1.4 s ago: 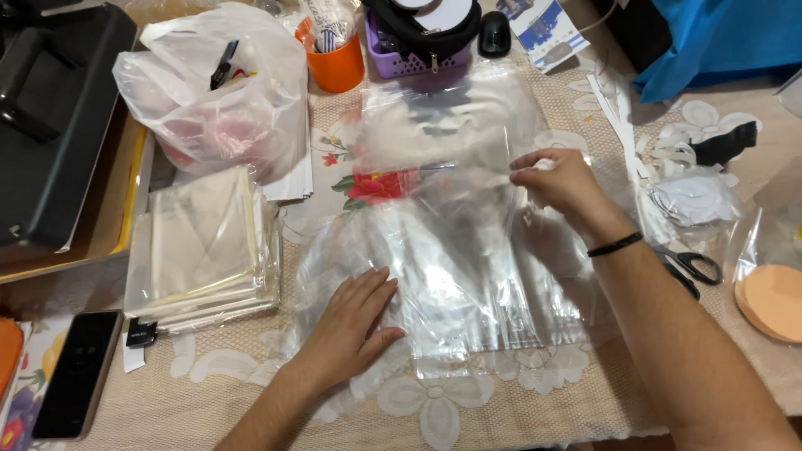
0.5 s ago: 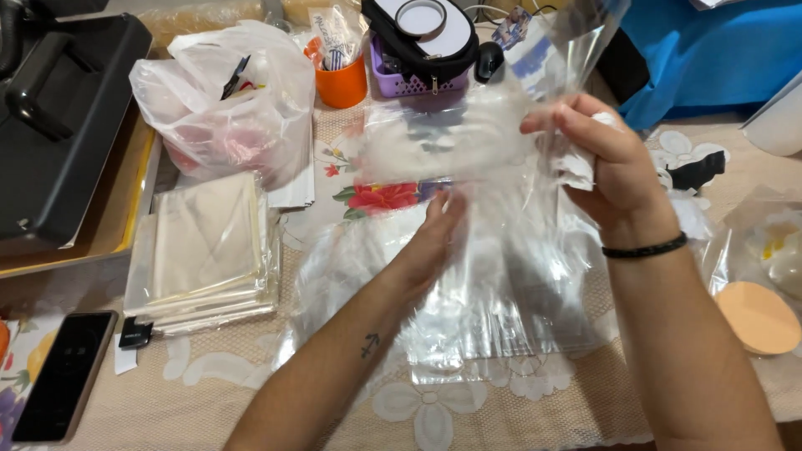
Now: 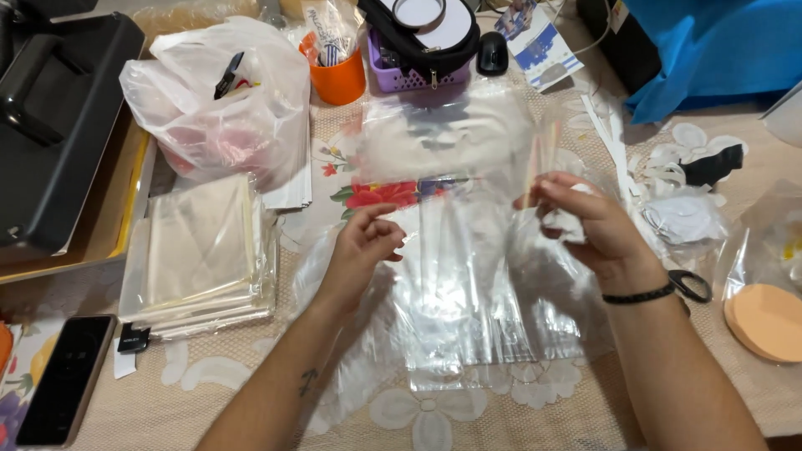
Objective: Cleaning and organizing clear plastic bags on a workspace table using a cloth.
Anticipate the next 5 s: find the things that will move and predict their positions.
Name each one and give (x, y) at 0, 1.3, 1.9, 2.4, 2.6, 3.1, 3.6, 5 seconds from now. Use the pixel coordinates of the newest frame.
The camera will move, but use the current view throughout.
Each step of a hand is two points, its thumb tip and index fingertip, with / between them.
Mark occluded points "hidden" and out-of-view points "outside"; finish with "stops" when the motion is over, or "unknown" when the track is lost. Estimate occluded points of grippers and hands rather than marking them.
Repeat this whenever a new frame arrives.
white wiping cloth: (564, 223) (455, 304) (488, 217) (433, 284) (439, 271) (581, 216) (567, 255) (494, 288)
clear plastic bag: (533, 213) (456, 264) (457, 257) (457, 257) (467, 251) (527, 182) (535, 206) (544, 226)
left hand: (401, 236)/(394, 205) (290, 356)/(295, 324) (381, 372)/(369, 320) (384, 378)/(360, 312) (385, 371)/(367, 321) (396, 330)/(420, 313) (426, 310)/(396, 254) (389, 288)/(377, 255)
right hand: (540, 184)/(531, 190) (435, 286)/(435, 274) (473, 214)/(495, 208) (410, 291)/(430, 243) (436, 263)/(441, 277) (556, 187)/(548, 182) (560, 204)/(550, 215) (464, 251)/(464, 278)

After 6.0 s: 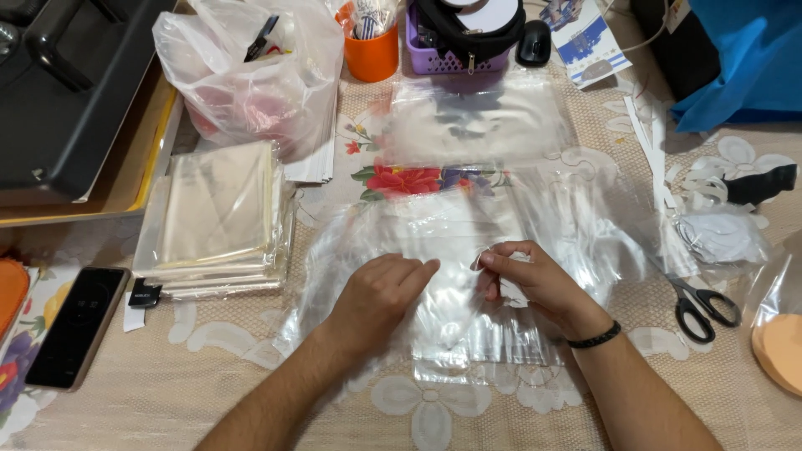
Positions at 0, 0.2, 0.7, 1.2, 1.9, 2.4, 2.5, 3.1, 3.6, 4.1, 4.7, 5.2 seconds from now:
white wiping cloth: (513, 288) (512, 287) (507, 291) (508, 283) (511, 278) (516, 269) (524, 266) (512, 267) (517, 257) (529, 252) (529, 251) (536, 249)
clear plastic bag: (445, 269) (445, 269) (445, 269) (446, 268) (448, 264) (441, 185) (400, 200) (355, 296) (352, 306) (352, 286) (352, 286) hidden
left hand: (421, 277)/(438, 265) (441, 320)/(418, 307) (433, 296)/(458, 270) (436, 289)/(452, 282) (453, 286)/(457, 275) (409, 144)/(432, 105) (383, 136)/(392, 91) (311, 301)/(290, 274) (310, 310)/(269, 286) (413, 354)/(390, 303) (379, 356)/(420, 303) (392, 293)/(403, 270)
right hand: (481, 257)/(476, 272) (482, 255)/(474, 269) (473, 261)/(470, 272) (483, 252)/(479, 264) (487, 247)/(479, 255) (476, 280)/(473, 274) (490, 280)/(476, 260) (474, 267)/(471, 250) (483, 256)/(480, 242) (504, 246)/(498, 229) (507, 245)/(500, 230) (505, 249)/(502, 239)

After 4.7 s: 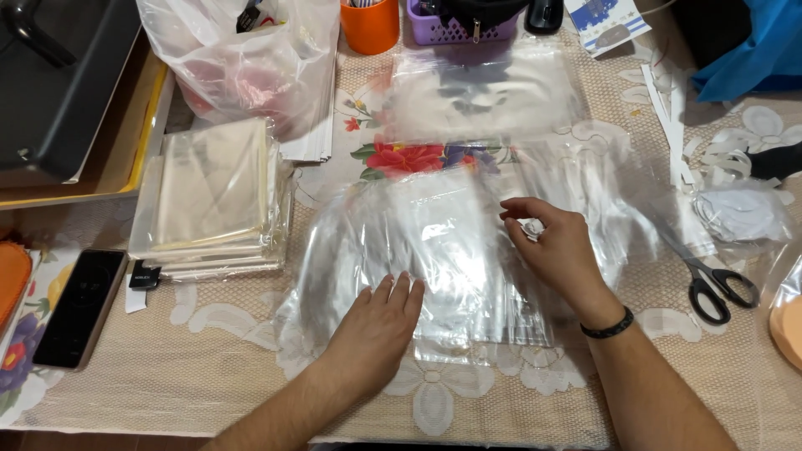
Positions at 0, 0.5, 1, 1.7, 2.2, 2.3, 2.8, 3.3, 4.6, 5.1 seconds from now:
white wiping cloth: (531, 228) (538, 226) (511, 247) (533, 229) (514, 248) (519, 242) (523, 238) (527, 233) (595, 194) (384, 340)
clear plastic bag: (441, 254) (432, 248) (439, 248) (435, 242) (433, 246) (432, 247) (421, 243) (421, 249) (451, 262) (416, 256)
left hand: (378, 336)/(419, 282) (389, 272)/(400, 249) (399, 325)/(429, 285) (416, 302)/(424, 285) (412, 312)/(425, 273) (417, 336)/(420, 278) (379, 299)/(406, 265) (394, 308)/(405, 270) (410, 337)/(417, 295) (389, 426)/(384, 366)
right hand: (508, 222)/(502, 206) (506, 226)/(504, 216) (486, 247)/(489, 226) (503, 220)/(501, 213) (490, 239)/(486, 232) (494, 231)/(490, 223) (500, 228)/(496, 220) (503, 222)/(502, 219) (561, 196)/(601, 165) (405, 375)/(380, 340)

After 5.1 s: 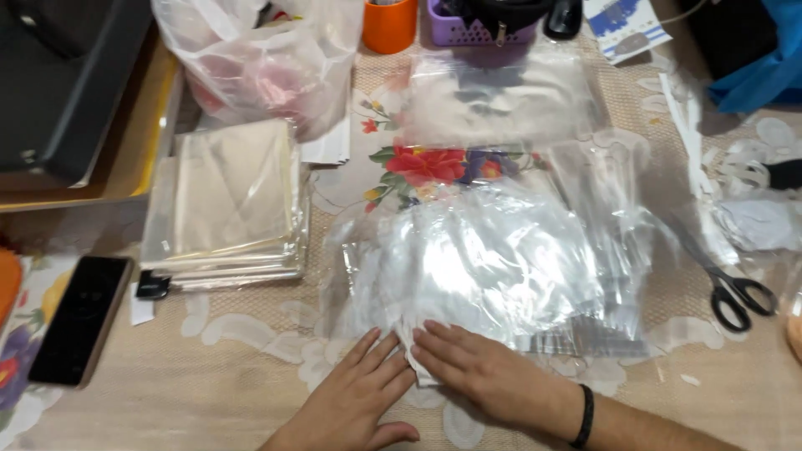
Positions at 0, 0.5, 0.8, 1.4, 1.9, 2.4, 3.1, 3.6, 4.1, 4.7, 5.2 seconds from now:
white wiping cloth: (416, 351) (499, 256) (463, 270) (411, 256) (393, 309) (431, 311) (522, 206) (443, 255) (384, 333) (401, 439) (410, 449)
left hand: (421, 439)/(412, 376) (420, 439)/(424, 357) (418, 431)/(418, 351) (419, 436)/(422, 363) (417, 436)/(422, 365) (418, 430)/(418, 366) (417, 424)/(417, 362) (485, 205)/(469, 194) (477, 243)/(461, 212) stops
right hand: (438, 386)/(413, 351) (522, 282)/(510, 242) (498, 313)/(454, 274) (453, 281)/(405, 258) (432, 343)/(379, 323) (471, 342)/(415, 322) (531, 233)/(523, 207) (460, 275)/(429, 252) (370, 353)/(361, 334) outside outside

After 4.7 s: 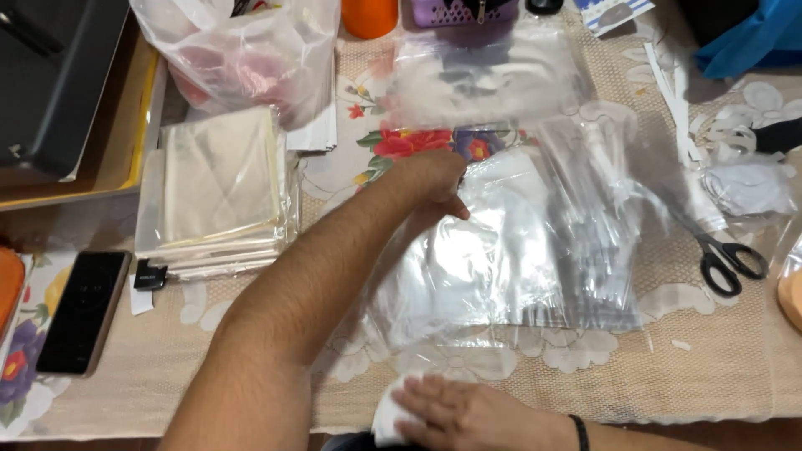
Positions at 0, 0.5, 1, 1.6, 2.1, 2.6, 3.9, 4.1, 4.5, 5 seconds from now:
white wiping cloth: (396, 411) (404, 419) (498, 225) (509, 206) (533, 222) (632, 199) (601, 179) (613, 195) (431, 110) (580, 86)
clear plastic bag: (457, 257) (459, 256) (444, 255) (437, 254) (437, 254) (453, 389) (487, 77) (480, 75) (476, 67) (476, 67)
left hand: (467, 220)/(451, 191) (466, 221)/(453, 192) (473, 237)/(468, 216) (416, 397)/(427, 337) (396, 391)/(423, 358) (377, 379)/(390, 369) (410, 57)/(380, 29) (394, 95)/(402, 72) (414, 102)/(412, 75) (420, 110)/(417, 86)
right hand: outside/(396, 423) outside/(404, 436) (546, 251)/(498, 234) (522, 234)/(503, 216) (586, 258)/(534, 232) (654, 240)/(638, 210) (615, 226)/(601, 187) (664, 255)/(607, 208) (434, 146)/(430, 100) (567, 109)/(572, 90)

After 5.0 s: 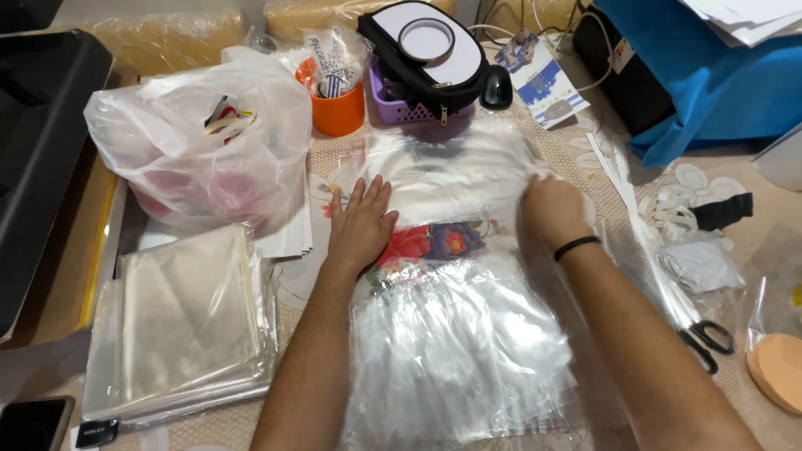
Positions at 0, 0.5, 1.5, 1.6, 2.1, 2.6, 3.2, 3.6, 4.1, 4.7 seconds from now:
white wiping cloth: (539, 178) (458, 162) (512, 140) (434, 176) (531, 149) (542, 172) (388, 165) (377, 154) (522, 183) (474, 376)
left hand: (395, 211)/(389, 186) (396, 212)/(385, 184) (395, 211)/(383, 180) (397, 213)/(375, 171) (398, 216)/(368, 167) (400, 215)/(369, 168) (405, 224)/(361, 165) (398, 228)/(363, 165) (410, 219)/(364, 166) (421, 180)/(403, 147)
right hand: (530, 199)/(531, 181) (459, 176)/(450, 161) (522, 152)/(508, 142) (448, 197)/(432, 180) (548, 171)/(527, 147) (554, 193)/(560, 182) (399, 183)/(377, 170) (390, 196)/(364, 154) (546, 207)/(511, 174) (489, 405)/(469, 381)

